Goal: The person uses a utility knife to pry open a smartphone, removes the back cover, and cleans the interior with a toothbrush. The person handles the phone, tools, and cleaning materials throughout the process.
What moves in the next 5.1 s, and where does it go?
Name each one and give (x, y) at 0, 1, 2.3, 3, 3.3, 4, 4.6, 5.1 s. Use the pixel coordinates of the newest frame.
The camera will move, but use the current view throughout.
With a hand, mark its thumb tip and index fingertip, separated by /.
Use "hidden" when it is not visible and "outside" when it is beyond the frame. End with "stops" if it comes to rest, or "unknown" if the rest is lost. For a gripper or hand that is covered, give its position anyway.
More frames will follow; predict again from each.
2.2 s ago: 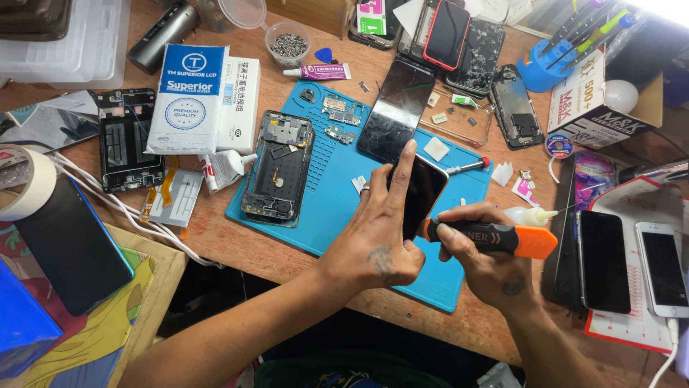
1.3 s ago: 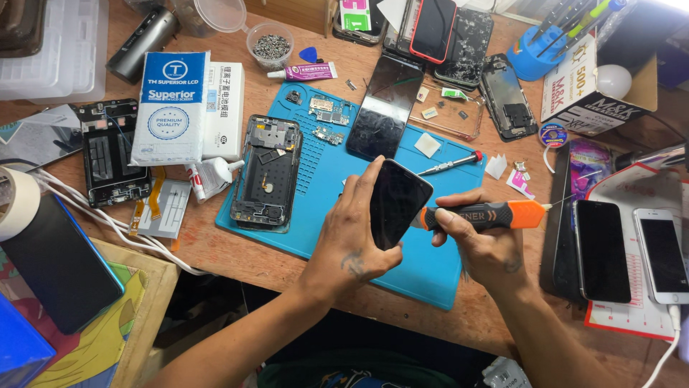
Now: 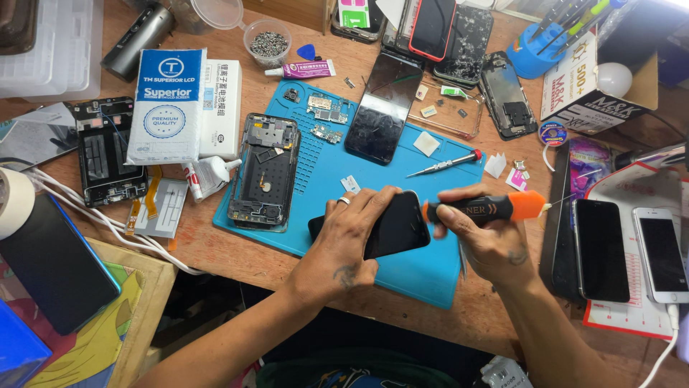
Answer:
black smartphone with silver edge: (377, 227) (373, 214) (367, 224) (356, 204) (359, 206) (363, 209) (362, 208) (369, 214)
orange and black utility knife: (482, 209) (491, 213) (463, 212) (453, 233) (446, 235) (449, 230) stops
left hand: (372, 271)/(393, 190) (358, 233)/(407, 199) (374, 235)/(397, 199) (341, 178)/(302, 140) (345, 177)/(331, 143) (353, 181)/(334, 147) (348, 186)/(324, 153) (362, 181)/(339, 152)
right hand: (445, 213)/(444, 201) (455, 213)/(455, 210) (434, 219)/(434, 213) (423, 242)/(423, 230) (414, 242)/(417, 233) (419, 231)/(422, 224) (421, 228)/(422, 220) (424, 229)/(425, 222)

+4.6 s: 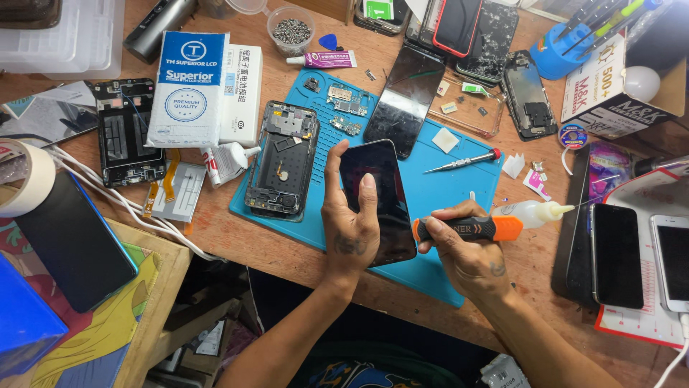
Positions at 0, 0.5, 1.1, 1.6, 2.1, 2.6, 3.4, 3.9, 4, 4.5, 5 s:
black smartphone with silver edge: (380, 203) (388, 209) (388, 214) (392, 215) (393, 218) (392, 221) (393, 215) (392, 216) (399, 222) (397, 228) (395, 230)
left hand: (368, 180)/(344, 145) (383, 175)/(361, 144) (381, 186)/(361, 150) (388, 185)/(369, 149) (386, 193)/(370, 153) (384, 197)/(367, 156) (386, 188)/(365, 152) (385, 195)/(357, 156) (390, 202)/(367, 164) (396, 199)/(381, 160) (394, 197)/(385, 160)
right hand: (437, 225)/(439, 218) (441, 227)/(441, 219) (439, 222)/(441, 217) (443, 224)/(444, 218) (444, 218)/(445, 214) (437, 220)/(441, 220) (442, 216)/(448, 216) (443, 216)/(451, 213) (448, 210)/(457, 210) (444, 213)/(450, 213) (441, 216)/(448, 218)

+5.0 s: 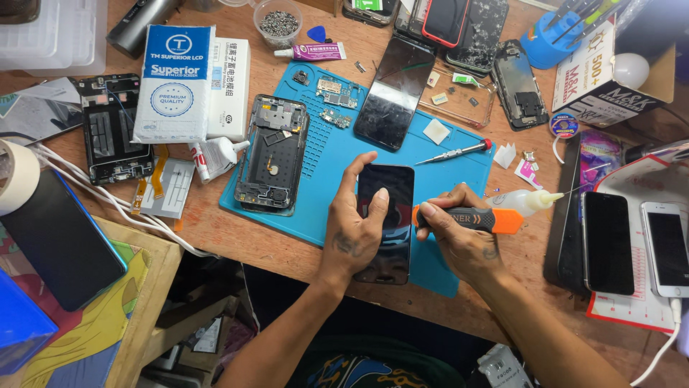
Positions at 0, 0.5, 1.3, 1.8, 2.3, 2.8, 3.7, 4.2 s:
black smartphone with silver edge: (385, 224) (384, 220) (381, 220) (380, 209) (372, 201) (375, 181) (460, 219) (455, 207)
orange and black utility knife: (467, 219) (465, 220) (462, 217) (463, 217) (463, 236) (495, 228) (532, 171) (604, 212)
left hand: (384, 192)/(374, 154) (381, 186)/(370, 154) (379, 182)/(367, 147) (369, 174)/(356, 142) (358, 163)/(347, 139) (350, 179)/(317, 154) (504, 263)/(460, 178) (483, 222)/(446, 172)
right hand: (431, 209)/(439, 211) (429, 210)/(438, 212) (426, 208)/(439, 213) (426, 209)/(435, 212) (420, 230)/(432, 235) (455, 206)/(462, 206) (467, 188)/(471, 172) (520, 208)/(526, 195)

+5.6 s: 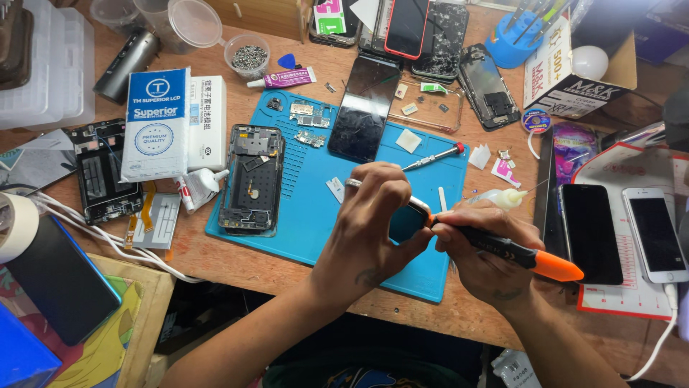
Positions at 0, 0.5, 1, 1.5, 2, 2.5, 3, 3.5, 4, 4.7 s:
black smartphone with silver edge: (409, 217) (407, 214) (400, 219) (376, 235) (360, 194) (359, 196) (353, 200) (355, 201) (362, 201) (370, 193)
orange and black utility knife: (502, 248) (487, 237) (473, 220) (470, 250) (439, 236) (437, 247) (434, 277) (442, 283) (406, 269) (377, 252)
left hand: (440, 232)/(406, 202) (429, 228)/(407, 196) (408, 255)/(397, 215) (387, 259)/(370, 238) (371, 212)/(351, 193) (375, 222)/(349, 157) (391, 225)/(346, 162) (382, 226)/(349, 164) (391, 215)/(351, 167) (397, 207)/(357, 169)
right hand: (439, 231)/(447, 217) (429, 233)/(437, 218) (428, 254)/(439, 234) (403, 271)/(412, 243) (392, 238)/(399, 217) (386, 249)/(397, 225) (381, 261)/(390, 234) (378, 265)/(389, 237) (397, 251)/(407, 235) (419, 233)/(420, 218)

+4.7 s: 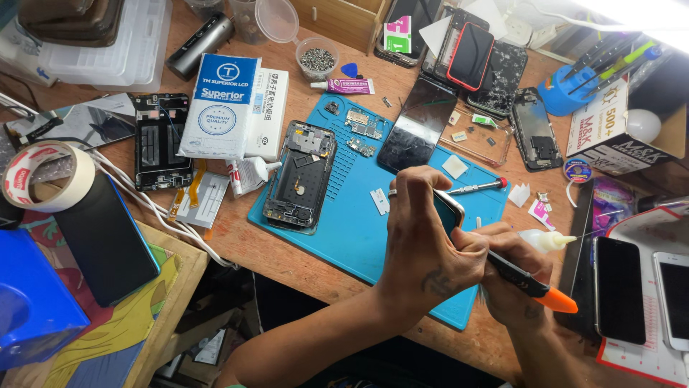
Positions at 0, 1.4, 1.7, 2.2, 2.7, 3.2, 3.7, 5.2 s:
black smartphone with silver edge: (447, 213) (428, 222) (447, 219) (461, 216) (478, 208) (499, 210) (518, 213) (499, 219)
orange and black utility knife: (519, 277) (581, 291) (516, 261) (514, 294) stops
needle-tip squeeze bottle: (541, 241) (541, 241) (541, 241) (546, 243) (621, 199) (617, 166) (623, 162) (666, 175)
left hand: (468, 231)/(442, 188) (431, 232)/(418, 178) (456, 241)/(450, 186) (467, 242)/(470, 181) (484, 244)/(495, 161) (498, 240)/(523, 162) (518, 247)/(541, 165) (496, 257)/(519, 182)
right hand: (473, 260)/(477, 245) (482, 287)/(490, 286) (460, 283)/(499, 298) (530, 259)/(569, 223) (593, 210)/(605, 177) (618, 178)/(592, 153) (595, 200)/(560, 167) (653, 192)/(641, 159)

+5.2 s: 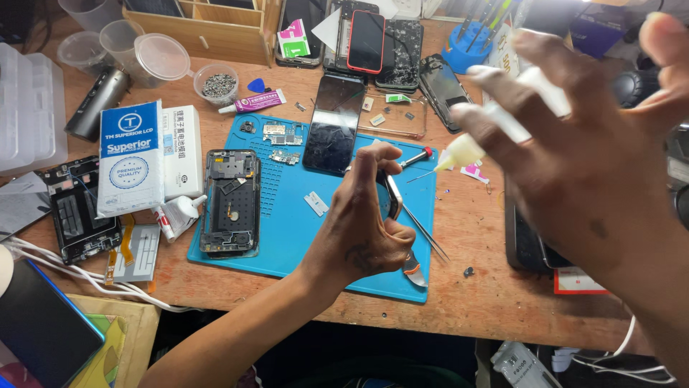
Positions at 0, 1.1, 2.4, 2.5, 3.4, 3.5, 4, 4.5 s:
black smartphone with silver edge: (390, 197) (366, 207) (360, 214) (362, 213) (376, 214) (379, 208) (386, 201) (387, 199)
needle-tip squeeze bottle: (501, 119) (459, 198) (420, 199) (420, 199) (420, 199) (420, 199) hidden hidden
colorful purple plastic card: (531, 148) (531, 148) (531, 148) (531, 148) (510, 126) (526, 155) (424, 220) (412, 205)
left hand: (400, 233)/(394, 159) (379, 227)/(362, 167) (375, 228)/(357, 188) (378, 229)/(359, 191) (382, 231)/(373, 182) (388, 232)/(374, 176) (399, 219)/(356, 146) (403, 215)/(343, 139)
right hand: (495, 137)/(473, 111) (436, 211)/(460, 165) (511, 117)/(533, 97) (515, 128)/(540, 104) (526, 123)/(532, 124) (561, 132)/(577, 133) (432, 184)/(453, 164) (407, 173)/(406, 146)

